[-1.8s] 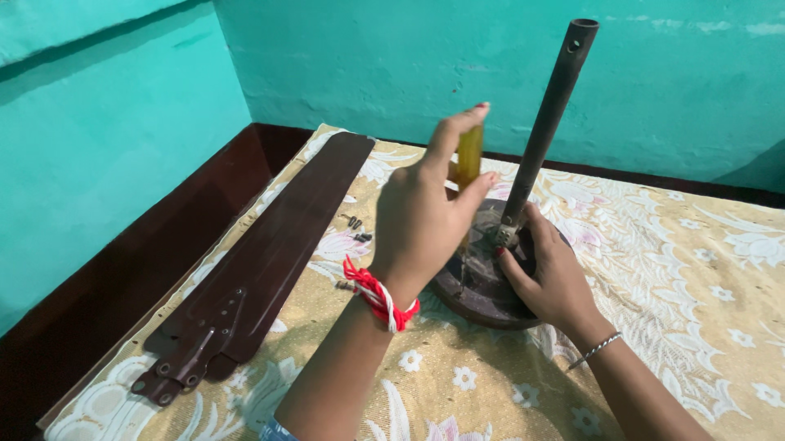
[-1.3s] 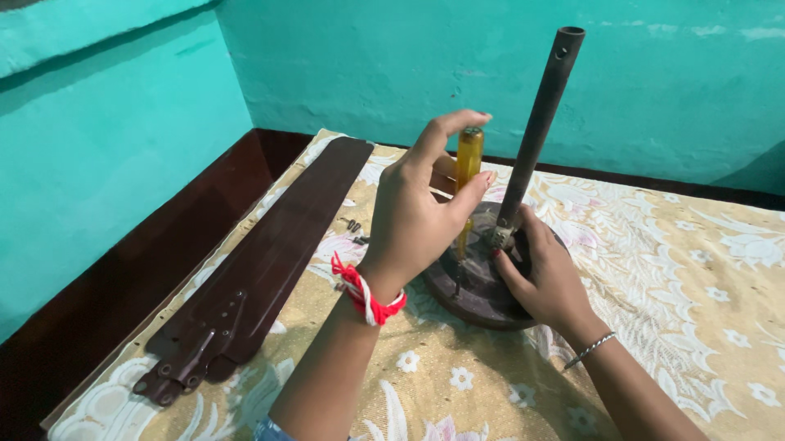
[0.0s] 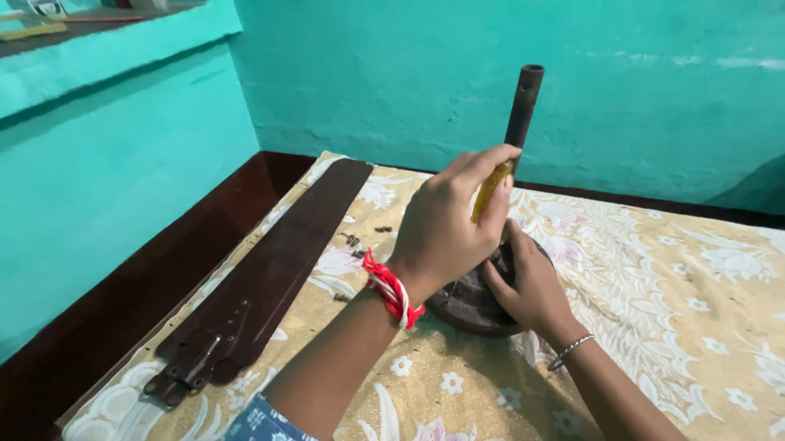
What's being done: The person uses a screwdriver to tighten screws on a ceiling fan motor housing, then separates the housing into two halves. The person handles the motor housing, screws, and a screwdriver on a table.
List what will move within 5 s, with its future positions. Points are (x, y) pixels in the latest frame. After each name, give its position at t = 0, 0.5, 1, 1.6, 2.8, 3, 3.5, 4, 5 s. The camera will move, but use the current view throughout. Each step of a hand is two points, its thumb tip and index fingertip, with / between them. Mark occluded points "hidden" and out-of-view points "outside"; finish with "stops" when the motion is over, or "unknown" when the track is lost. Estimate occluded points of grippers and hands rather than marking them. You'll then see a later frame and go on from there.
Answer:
yellow-handled screwdriver: (480, 213) (475, 209) (450, 201) (465, 210) (466, 226) (470, 232) (474, 210) (465, 209) (466, 230)
left hand: (507, 182)/(513, 148) (503, 178)/(508, 146) (482, 178)/(481, 145) (499, 181)/(490, 159) (488, 186)/(498, 150) (499, 193)/(498, 155) (503, 198)/(508, 160) (493, 187)/(499, 141) (495, 184)/(496, 144)
right hand: (486, 265)/(512, 217) (449, 254)/(464, 208) (455, 272)/(455, 260) (490, 167)/(491, 199) (487, 169)/(484, 197) (492, 175)/(491, 188) (489, 180)/(490, 184) (484, 172)/(484, 195) (487, 174)/(484, 194)

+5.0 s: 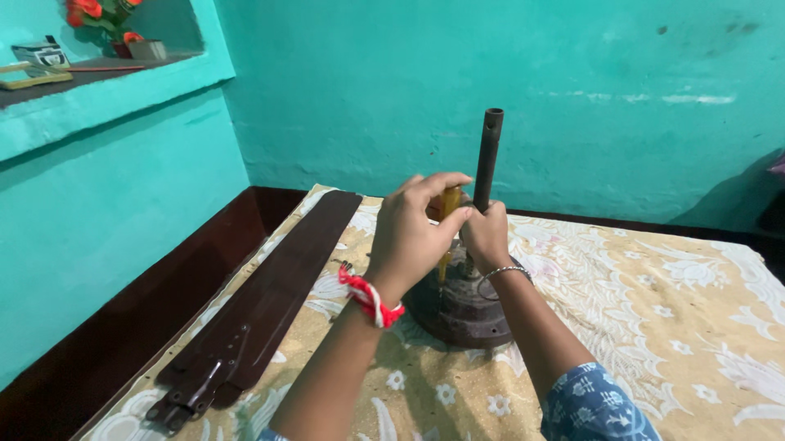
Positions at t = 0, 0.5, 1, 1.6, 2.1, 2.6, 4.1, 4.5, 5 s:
yellow-handled screwdriver: (445, 247) (449, 213) (451, 213) (434, 259) (438, 271) (448, 222) (435, 219) (444, 220) (438, 284)
left hand: (468, 208)/(467, 175) (472, 209)/(467, 184) (472, 201)/(464, 173) (444, 183)/(447, 172) (459, 191)/(472, 174) (468, 193)/(474, 180) (447, 215)/(451, 176) (458, 218)/(464, 177) (468, 200)/(476, 177)

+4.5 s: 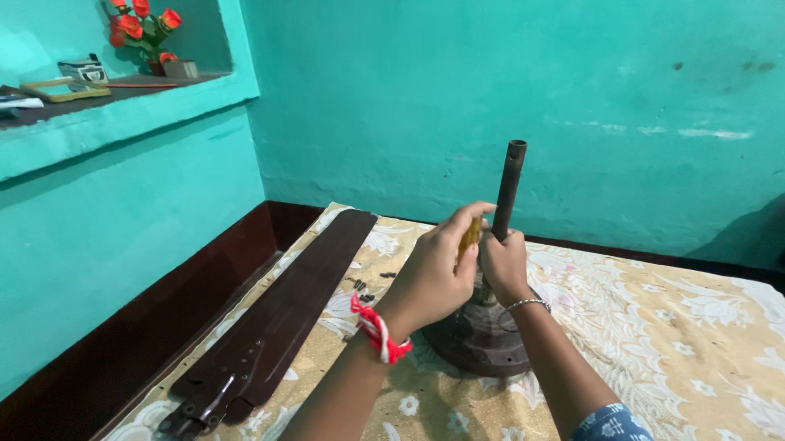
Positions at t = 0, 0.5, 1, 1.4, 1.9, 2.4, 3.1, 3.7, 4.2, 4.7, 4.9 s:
yellow-handled screwdriver: (466, 247) (460, 311) (460, 281) (463, 262) (467, 240) (461, 278) (458, 284) (462, 290) (456, 285) (464, 250) (456, 243)
left hand: (480, 246)/(488, 206) (492, 230)/(501, 207) (479, 218)/(482, 199) (476, 218)/(465, 216) (497, 230)/(497, 220) (490, 227)/(483, 219) (475, 226)/(487, 204) (493, 232)/(496, 214) (484, 228)/(488, 207) (487, 236)/(493, 213) (478, 223)/(477, 200)

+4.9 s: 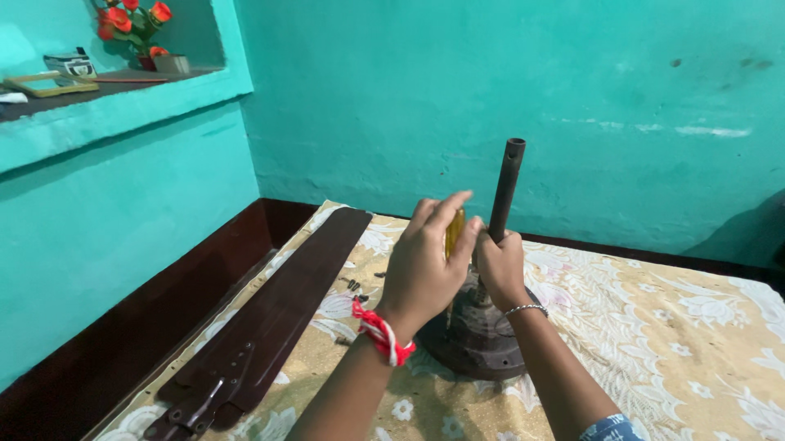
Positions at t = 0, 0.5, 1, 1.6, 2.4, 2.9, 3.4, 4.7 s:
yellow-handled screwdriver: (453, 245) (455, 307) (477, 280) (545, 424) (540, 401) (515, 311) (454, 257) (458, 264)
left hand: (476, 224)/(474, 201) (480, 222)/(480, 194) (474, 232)/(478, 228) (576, 405)/(562, 375) (546, 413)/(525, 380) (514, 314)/(508, 287) (466, 259)/(444, 195) (476, 268)/(470, 200)

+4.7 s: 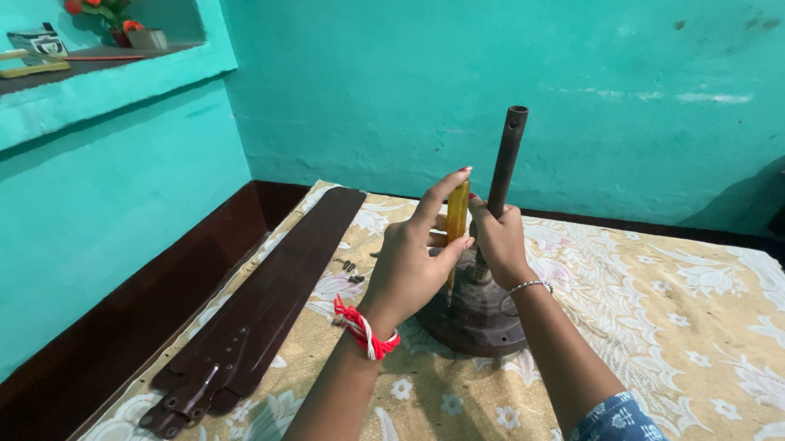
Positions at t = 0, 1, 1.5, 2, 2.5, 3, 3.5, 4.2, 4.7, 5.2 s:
yellow-handled screwdriver: (454, 239) (453, 244) (455, 256) (457, 288) (460, 268) (453, 266) (458, 232) (456, 225) (450, 223) (441, 261)
left hand: (473, 242)/(465, 171) (481, 235)/(465, 187) (479, 191)/(478, 171) (495, 192)/(503, 168) (487, 203)/(491, 180) (481, 213)/(473, 199) (486, 200)/(483, 176) (477, 206)/(469, 194) (476, 192)/(463, 189) (470, 197)/(447, 193)

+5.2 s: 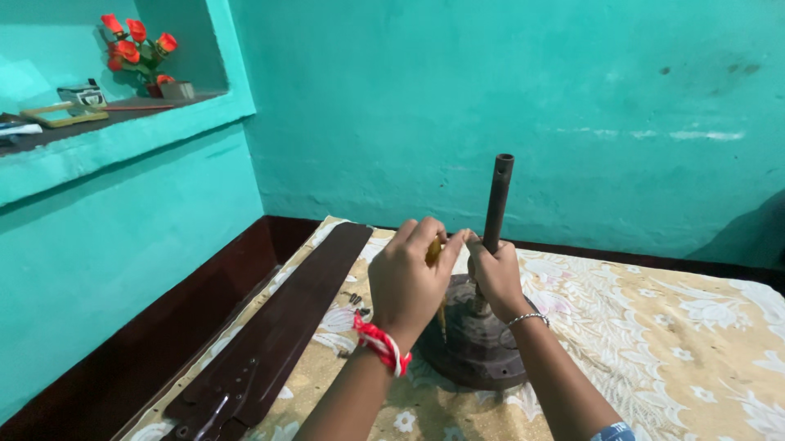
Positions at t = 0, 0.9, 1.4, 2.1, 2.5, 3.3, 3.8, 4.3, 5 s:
yellow-handled screwdriver: (438, 294) (439, 281) (425, 294) (326, 299) (292, 325) (380, 354) (387, 368) stops
small dark screw: (446, 347) hidden hidden (387, 341) (341, 347) hidden hidden hidden hidden
left hand: (465, 235)/(444, 231) (470, 264)/(455, 222) (448, 256)/(421, 226) (316, 245)/(305, 244) (264, 281)/(261, 285) (375, 295)/(364, 297) (420, 295)/(416, 310) (423, 302)/(427, 319) (426, 305)/(420, 334)
right hand: (470, 235)/(473, 264) (444, 363)/(449, 357) (454, 348)/(456, 351) (399, 338)/(390, 327) (350, 347)/(346, 335) (448, 319)/(447, 310) (525, 354)/(542, 337) (552, 320)/(561, 306) (557, 333)/(552, 338)

